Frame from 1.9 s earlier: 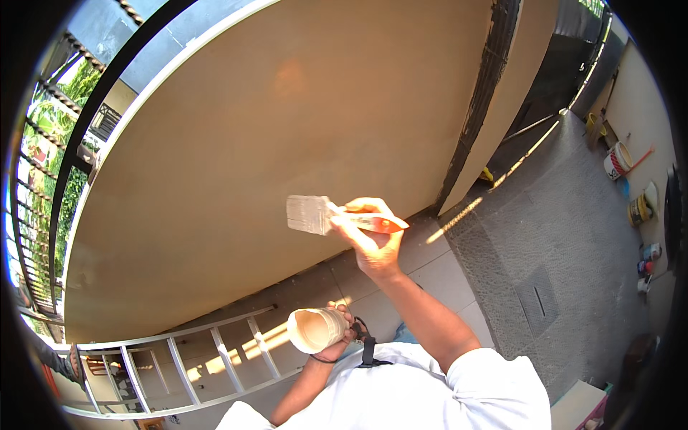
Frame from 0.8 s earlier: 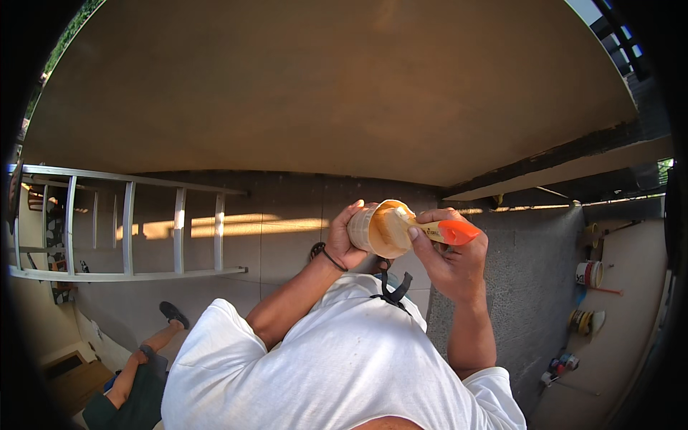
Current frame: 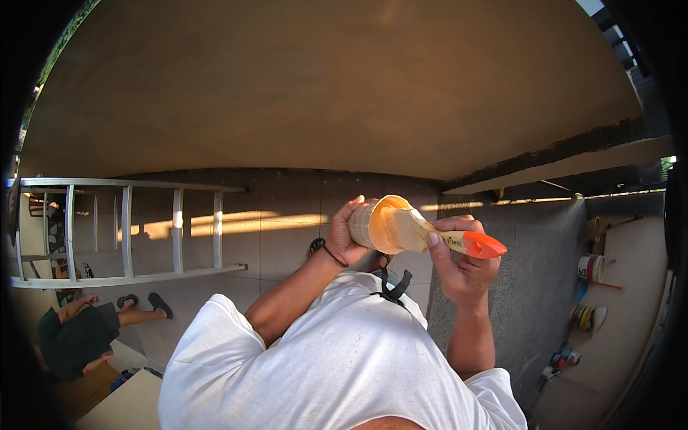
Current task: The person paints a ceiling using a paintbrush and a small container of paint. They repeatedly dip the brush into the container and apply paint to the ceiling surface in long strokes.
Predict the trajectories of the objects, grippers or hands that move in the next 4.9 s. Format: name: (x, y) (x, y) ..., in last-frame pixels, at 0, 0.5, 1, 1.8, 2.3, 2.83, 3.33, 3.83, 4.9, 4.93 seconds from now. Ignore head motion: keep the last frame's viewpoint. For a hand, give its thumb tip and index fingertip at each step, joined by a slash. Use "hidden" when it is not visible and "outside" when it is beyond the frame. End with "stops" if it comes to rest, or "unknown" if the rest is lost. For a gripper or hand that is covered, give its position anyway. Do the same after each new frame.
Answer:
paintbrush with orange-tipped wooden handle: (439, 236) (429, 256) (456, 258) (459, 241) (446, 227) (481, 202) (464, 124) (279, 89) (466, 118) (476, 123)
small plastic cup of beige paint: (380, 225) (354, 243) (370, 262) (403, 239) (408, 227) (423, 205) (365, 213) (251, 237) (307, 271) (310, 271)
left hand: (361, 197)/(379, 202) (341, 213)/(366, 215) (362, 234)/(389, 234) (386, 210)/(410, 213) (386, 202)/(415, 205) (409, 192)/(428, 187) (350, 192)/(375, 188) (238, 213)/(258, 209) (298, 247)/(320, 244) (300, 246)/(323, 244)
right hand: (434, 236)/(443, 227) (427, 257)/(435, 249) (465, 254)/(462, 251) (489, 234)/(474, 242) (472, 225)/(460, 228) (500, 202)/(494, 199) (478, 147)/(484, 133) (282, 104)/(279, 95) (455, 122)/(460, 121) (465, 126)/(469, 125)

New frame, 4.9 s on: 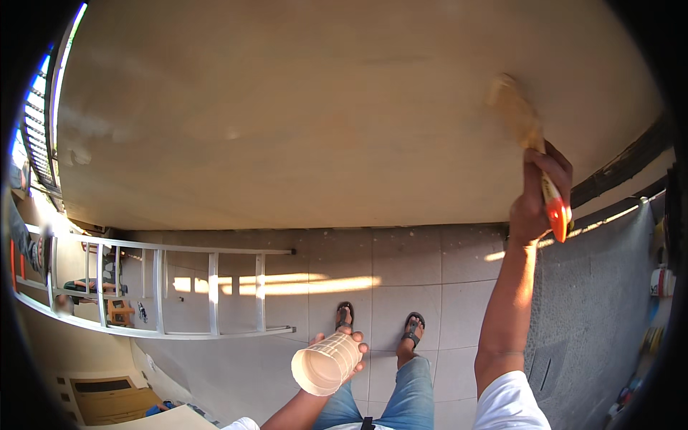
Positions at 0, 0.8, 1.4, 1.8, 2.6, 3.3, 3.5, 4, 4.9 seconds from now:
paintbrush with orange-tipped wooden handle: (534, 147) (187, 177) (187, 162) (227, 143) (157, 161) (109, 191) (115, 163) (109, 158) (133, 177)
small plastic cup of beige paint: (326, 364) (247, 361) (216, 350) (231, 353) (207, 350) (205, 354) (205, 351) (197, 349) (207, 351)
left hand: (317, 335)/(344, 333) (237, 335)/(256, 335) (208, 329)/(219, 323) (223, 333)/(236, 329) (200, 333)/(207, 325) (197, 337)/(204, 328) (198, 334)/(205, 325) (191, 330)/(198, 323) (200, 335)/(205, 326)
right hand: (520, 156)/(526, 154) (189, 196)/(175, 186) (192, 168)/(184, 172) (232, 144)/(218, 143) (163, 164)/(153, 169) (116, 196)/(107, 198) (121, 167)/(113, 171) (116, 163)/(107, 166) (141, 190)/(140, 189)

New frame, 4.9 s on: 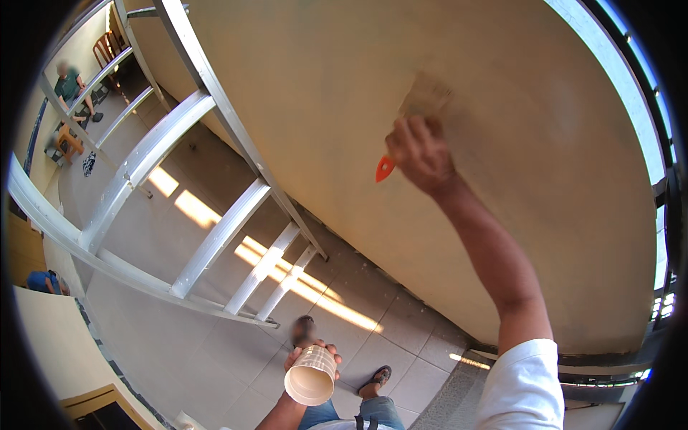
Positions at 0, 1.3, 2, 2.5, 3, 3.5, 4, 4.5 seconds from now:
paintbrush with orange-tipped wooden handle: (410, 120) (354, 172) (394, 33) (410, 18) (348, 106) (526, 231) (397, 133) (350, 123)
small plastic cup of beige paint: (312, 376) (284, 376) (280, 374) (278, 368) (282, 368) (264, 353) (250, 358) (255, 357)
left hand: (295, 347)/(321, 346) (265, 350)/(287, 346) (264, 346)/(286, 342) (259, 341)/(283, 335) (266, 338)/(290, 335) (255, 320)/(281, 322) (239, 326)/(265, 327) (245, 326)/(271, 327)
right hand: (401, 146)/(404, 145) (352, 172)/(352, 172) (393, 48)/(387, 44) (399, 26)/(399, 23) (354, 112)/(350, 108) (511, 212)/(514, 209) (389, 140)/(392, 135) (349, 134)/(349, 126)

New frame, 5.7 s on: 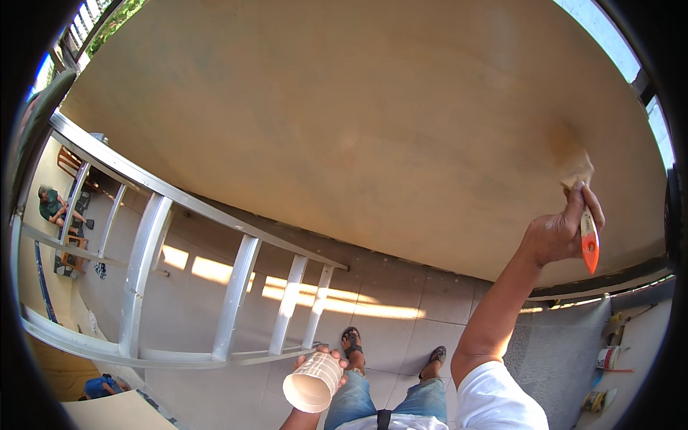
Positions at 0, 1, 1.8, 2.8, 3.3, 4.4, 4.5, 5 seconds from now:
paintbrush with orange-tipped wooden handle: (579, 191) (419, 51) (244, 71) (279, 25) (396, 75) (534, 289) (526, 307) (506, 380)
small plastic cup of beige paint: (313, 383) (311, 382) (304, 381) (315, 385) (314, 392) (403, 366) (411, 360) (442, 350)
left hand: (299, 356)/(323, 351) (296, 355)/(318, 350) (286, 357)/(308, 350) (296, 362)/(315, 354) (295, 368)/(316, 360) (375, 356)/(395, 344) (382, 350)/(402, 341) (411, 339)/(432, 332)
right hand: (566, 178)/(568, 173) (404, 65)/(401, 53) (259, 82)/(244, 81) (289, 61)/(282, 56) (396, 89)/(388, 87) (559, 282)/(552, 274) (553, 298)/(545, 293) (502, 381)/(509, 375)

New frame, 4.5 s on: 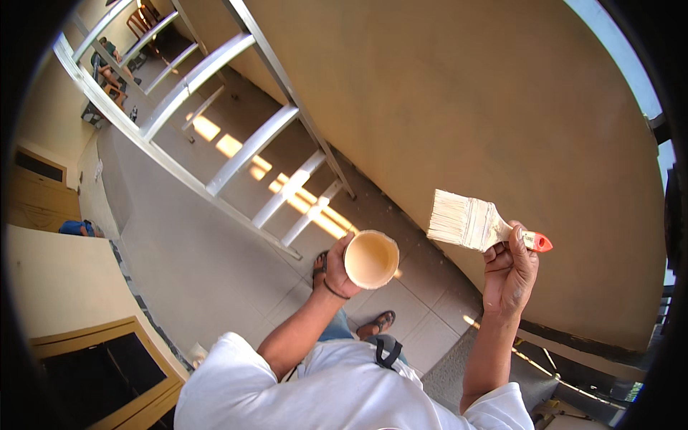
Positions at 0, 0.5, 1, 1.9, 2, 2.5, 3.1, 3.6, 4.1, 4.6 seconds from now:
paintbrush with orange-tipped wooden handle: (492, 228) (453, 275) (437, 267) (463, 272) (464, 274) (460, 282) (460, 284) (462, 281) (465, 280) (467, 276)
small plastic cup of beige paint: (371, 259) (402, 261) (401, 262) (401, 261) (400, 263) (400, 266) (398, 270) (403, 268) stops
left hand: (350, 236)/(371, 234) (379, 234)/(401, 236) (378, 234)/(395, 236) (380, 232)/(397, 236) (380, 233)/(397, 237) (379, 237)/(395, 241) (379, 239)/(395, 243) (384, 238)/(400, 242) stops
right hand: (520, 229)/(514, 226) (449, 275)/(458, 267) (426, 267)/(435, 259) (464, 271)/(473, 264) (463, 274)/(472, 267) (459, 282)/(468, 277) (458, 282)/(467, 278) (461, 282)/(471, 278) (466, 280)/(474, 277) (465, 276)/(473, 271)

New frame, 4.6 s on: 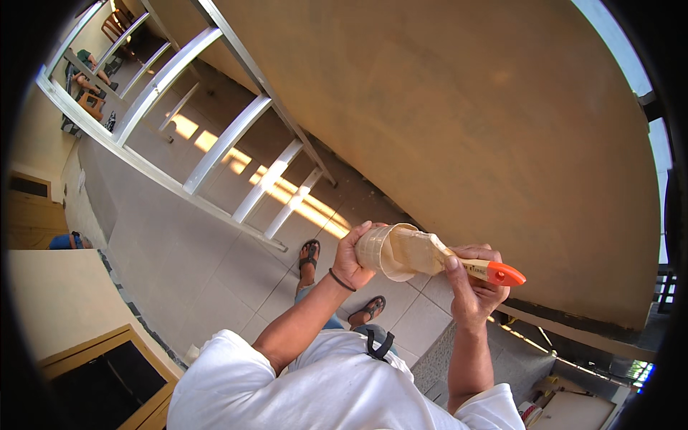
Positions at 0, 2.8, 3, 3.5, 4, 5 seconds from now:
paintbrush with orange-tipped wooden handle: (451, 259) (415, 39) outside (365, 114) outside outside
small plastic cup of beige paint: (388, 252) (300, 250) (298, 251) (297, 262) (288, 252) (293, 256)
left hand: (365, 222)/(382, 226) (277, 225)/(298, 221) (275, 226)/(295, 221) (274, 239)/(295, 234) (269, 228)/(289, 222) (270, 233)/(292, 228)
right hand: (449, 258)/(457, 254) (409, 45)/(410, 39) outside (363, 127)/(362, 124) outside outside

